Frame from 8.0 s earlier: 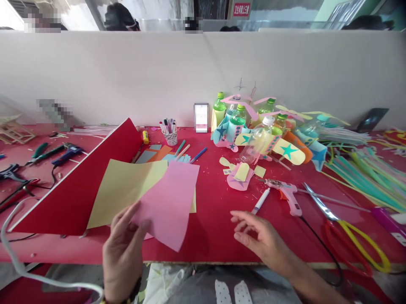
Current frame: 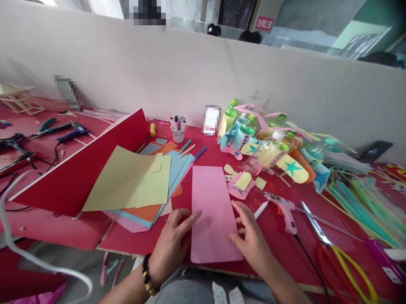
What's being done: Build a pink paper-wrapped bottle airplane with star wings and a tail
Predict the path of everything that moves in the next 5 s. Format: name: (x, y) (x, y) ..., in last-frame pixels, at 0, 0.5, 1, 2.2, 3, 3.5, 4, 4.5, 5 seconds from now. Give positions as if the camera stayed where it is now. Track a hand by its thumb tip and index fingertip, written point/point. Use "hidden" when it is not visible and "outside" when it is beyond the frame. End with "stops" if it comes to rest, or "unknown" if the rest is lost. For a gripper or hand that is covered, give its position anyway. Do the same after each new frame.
clear plastic bottle with white cap: (265, 154) (265, 154) hidden (221, 285) (215, 277) (213, 262) (213, 244) (215, 230) (210, 226)
left hand: (187, 232)/(201, 212) (192, 240)/(203, 241) (198, 254)/(206, 247) (187, 273)/(189, 268) (191, 258)/(187, 264) (189, 247)/(184, 255) (188, 232)/(190, 231) (193, 219)/(196, 219) (193, 212)/(195, 210)
right hand: (233, 229)/(234, 204) (268, 147)/(270, 130) unknown

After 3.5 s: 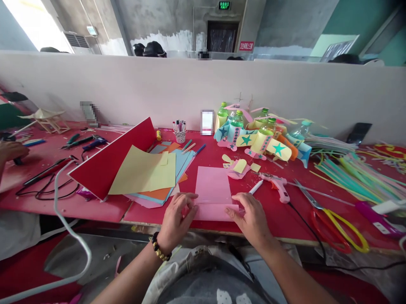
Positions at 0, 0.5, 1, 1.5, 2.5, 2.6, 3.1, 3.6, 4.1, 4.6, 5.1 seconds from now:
pink paper sheet: (213, 195) (213, 195) (213, 194) (209, 195) (208, 204) (205, 205) (211, 202) (211, 203) (211, 201) (212, 200) (210, 203)
clear plastic bottle with white cap: (214, 210) (214, 204) (216, 197) (214, 198) (213, 205) (211, 206) (215, 206) (216, 204) (217, 199) stops
left hand: (196, 205)/(192, 210) (194, 197)/(196, 196) (197, 189)/(200, 190) (197, 185)/(199, 186) (213, 173)/(213, 172) (215, 181)/(217, 178) (207, 217)/(212, 192) (208, 209)/(213, 190) (213, 202)/(208, 189) (213, 198)/(204, 191) (213, 183)/(209, 176)
right hand: (227, 207)/(232, 200) (227, 198)/(231, 198) (224, 188)/(230, 192) (217, 212)/(214, 191) (222, 214)/(214, 195) (222, 214)/(214, 195) (222, 213)/(214, 193) (222, 214)/(217, 191) (222, 205)/(217, 187) (226, 210)/(218, 188) (226, 212)/(218, 190)

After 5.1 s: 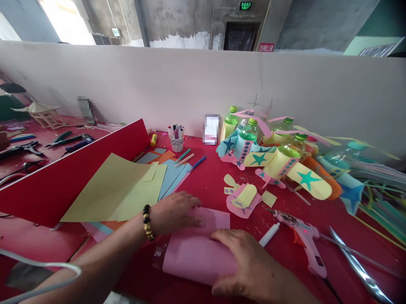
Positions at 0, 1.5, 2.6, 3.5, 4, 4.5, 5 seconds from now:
pink paper sheet: (200, 247) (202, 243) (208, 232) stops
clear plastic bottle with white cap: (202, 259) (203, 256) (208, 246) stops
left hand: (203, 228)/(201, 210) (196, 223)/(197, 229) (194, 218)/(203, 209) (194, 215)/(203, 210) stops
right hand: (214, 303)/(209, 240) (213, 288)/(212, 244) (218, 274)/(215, 239) (217, 273)/(215, 235) (217, 271)/(215, 235) (217, 273)/(215, 235) (216, 269)/(215, 231)

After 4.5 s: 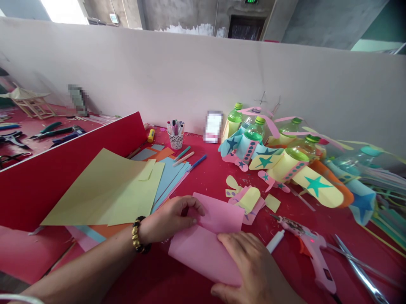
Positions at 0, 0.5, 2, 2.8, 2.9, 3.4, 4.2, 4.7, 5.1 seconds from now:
pink paper sheet: (208, 240) (209, 238) (217, 236) (216, 234) (216, 242) (215, 243) (216, 237) (216, 237) (216, 241)
clear plastic bottle with white cap: (208, 255) (209, 253) (216, 248) stops
left hand: (195, 222)/(204, 216) (195, 220)/(203, 213) (195, 221)/(208, 216) (200, 217)/(201, 190) (201, 218)/(203, 181) (201, 225)/(208, 221) (205, 218)/(209, 223) (205, 219)/(207, 220) (203, 219)/(207, 218)
right hand: (218, 286)/(216, 243) (217, 282)/(217, 239) (234, 246)/(226, 226) (233, 240)/(227, 227) (233, 241)/(228, 228) (234, 243)/(226, 232) (235, 237)/(224, 231) (235, 235)/(227, 226) (236, 234)/(228, 225)

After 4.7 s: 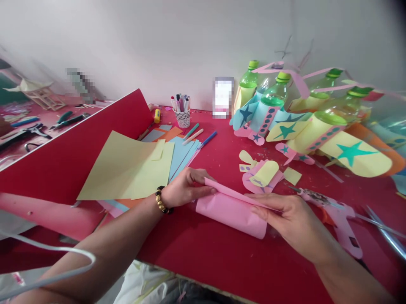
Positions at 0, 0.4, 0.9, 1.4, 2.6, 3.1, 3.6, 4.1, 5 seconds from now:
left hand: (220, 192)/(221, 193) (217, 191)/(221, 191) (203, 213)/(222, 186) (202, 213)/(219, 188) (204, 207)/(216, 190) (207, 204)/(212, 193) (207, 203)/(217, 187) (208, 203)/(216, 188) (216, 201)/(214, 195)
right hand: (252, 207)/(243, 198) (252, 205)/(243, 198) (254, 205)/(245, 198) (253, 203)/(244, 198) (255, 201)/(251, 202) (254, 202)/(251, 203) (248, 221)/(246, 194) (255, 205)/(247, 188) (254, 216)/(245, 197)

